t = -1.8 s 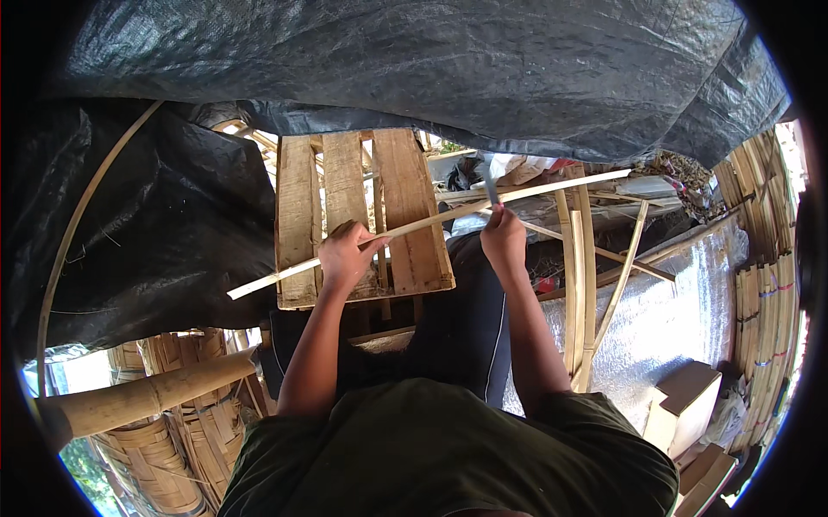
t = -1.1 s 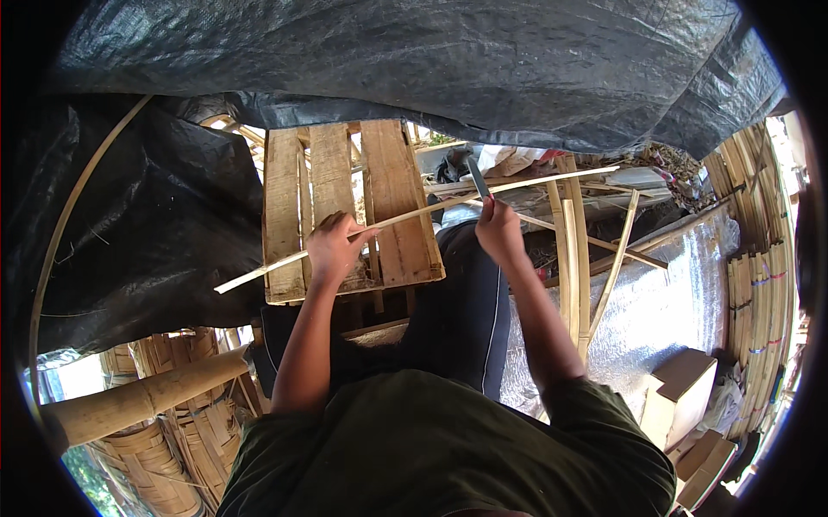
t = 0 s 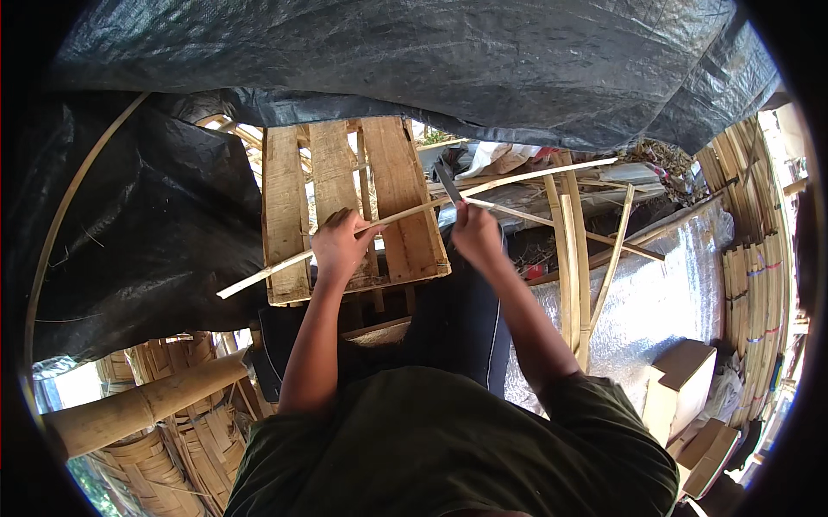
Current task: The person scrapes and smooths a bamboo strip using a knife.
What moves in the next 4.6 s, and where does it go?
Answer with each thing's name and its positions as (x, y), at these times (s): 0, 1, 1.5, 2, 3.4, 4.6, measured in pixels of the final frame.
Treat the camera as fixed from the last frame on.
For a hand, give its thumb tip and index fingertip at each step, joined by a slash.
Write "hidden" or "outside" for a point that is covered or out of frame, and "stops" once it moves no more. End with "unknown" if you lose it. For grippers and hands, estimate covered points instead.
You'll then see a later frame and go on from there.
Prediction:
long pale bamboo strip: (417, 209) (419, 208) (415, 209) (413, 212) (414, 212) (409, 194)
knife with pink handle: (458, 202) (459, 203) (483, 196) (499, 191) (480, 201) (434, 249)
left hand: (386, 226)/(363, 228) (385, 226)/(360, 228) (385, 226)/(360, 228) (385, 226)/(363, 229) (386, 225)/(365, 225) (370, 213)/(353, 221)
right hand: (468, 198)/(465, 210) (460, 206)/(460, 220) (482, 197)/(476, 216) (497, 196)/(491, 212) (487, 205)/(481, 218) (445, 249)/(438, 278)

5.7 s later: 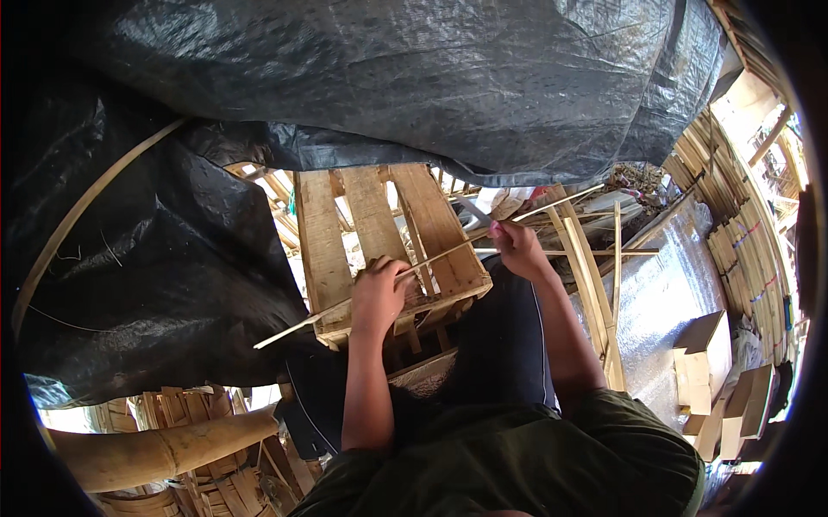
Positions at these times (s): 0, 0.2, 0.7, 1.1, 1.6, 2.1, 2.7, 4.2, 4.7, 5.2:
long pale bamboo strip: (430, 260) (433, 256) (435, 245) (444, 244) (447, 242) (448, 245) (443, 240) (450, 234) (444, 235) (441, 239)
knife with pink handle: (490, 224) (504, 209) (498, 208) (508, 209) (505, 204) (512, 205) (502, 236) (491, 213) (484, 215) (481, 217)
left hand: (408, 274)/(402, 269) (375, 291)/(370, 283) (390, 277)/(380, 275) (394, 276)/(383, 274) (391, 279)/(379, 276) (400, 277)/(386, 276) (387, 278)/(374, 275) (401, 257)/(390, 262) stops
right hand: (496, 231)/(494, 233) (510, 218)/(509, 218) (502, 211)/(502, 224) (506, 208)/(510, 216) (504, 204)/(506, 215) (503, 210)/(511, 217) (506, 240)/(496, 262) (495, 208)/(497, 218) stops

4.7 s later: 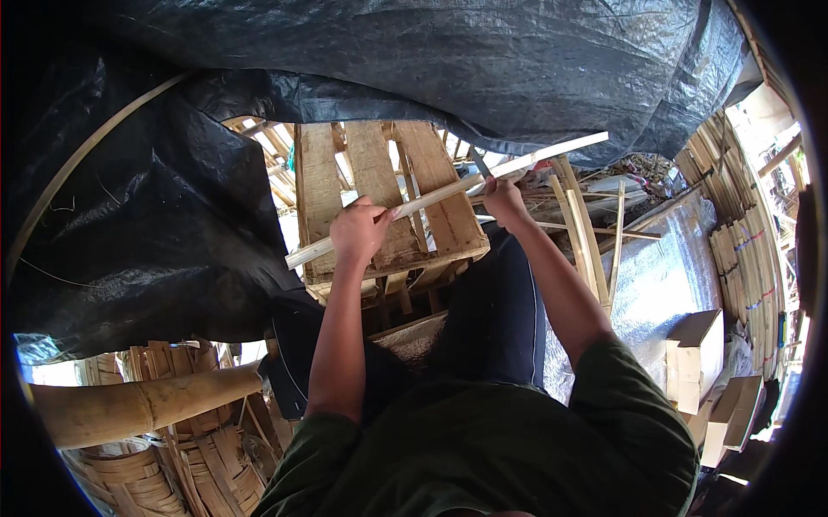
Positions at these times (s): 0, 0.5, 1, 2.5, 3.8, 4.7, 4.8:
knife with pink handle: (488, 177) (485, 178) (493, 181) (493, 182) (492, 181) (504, 170) (493, 178)
right hand: (495, 173)/(500, 187) (494, 174)/(501, 187) (492, 174)/(500, 190) (496, 177)/(502, 195) (488, 190)/(496, 205) (508, 176)/(511, 181) (499, 178)/(501, 181)

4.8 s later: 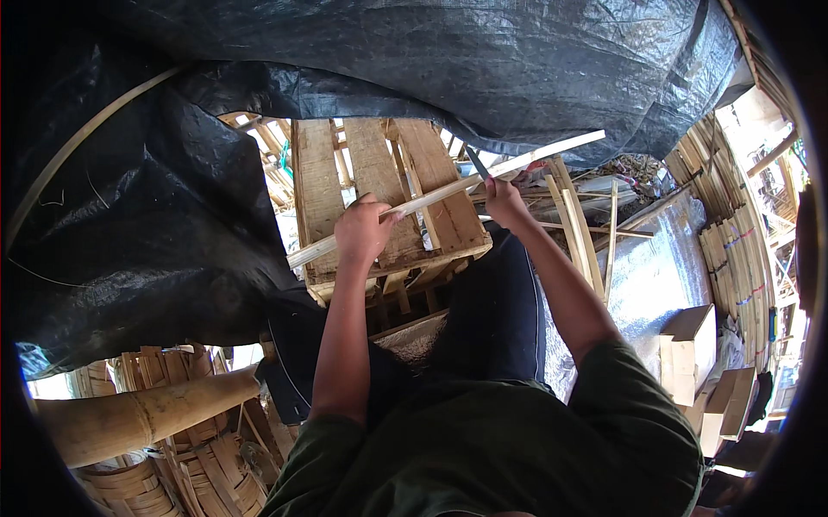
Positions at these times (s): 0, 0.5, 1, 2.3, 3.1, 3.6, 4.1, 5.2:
knife with pink handle: (486, 177) (507, 173) (485, 176) (507, 176) (508, 174) (502, 174) (492, 176) (474, 189)
right hand: (493, 177)/(494, 179) (511, 171)/(512, 182) (499, 178)/(495, 191) (504, 179)/(506, 189) (499, 176)/(497, 191) (489, 183)/(488, 187) (488, 185)/(490, 190) (486, 187)/(486, 196)

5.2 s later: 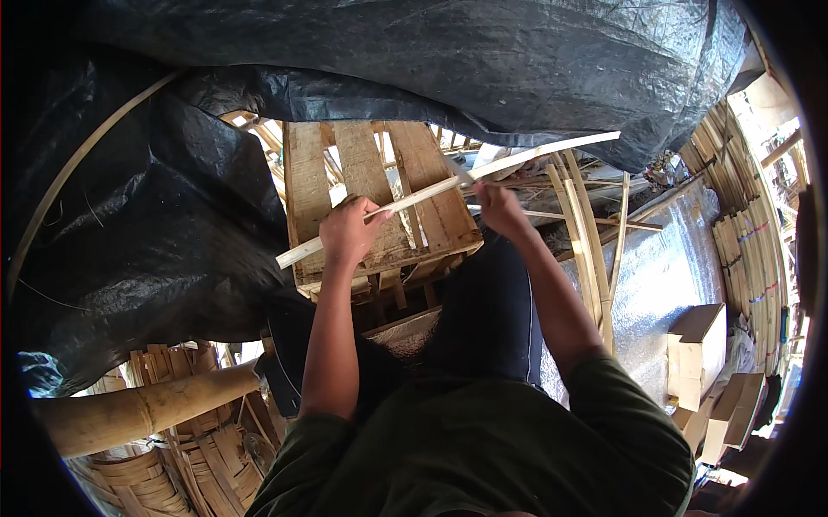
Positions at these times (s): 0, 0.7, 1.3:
right hand: (482, 180)/(484, 190) (497, 169)/(502, 181) (486, 175)/(492, 182)

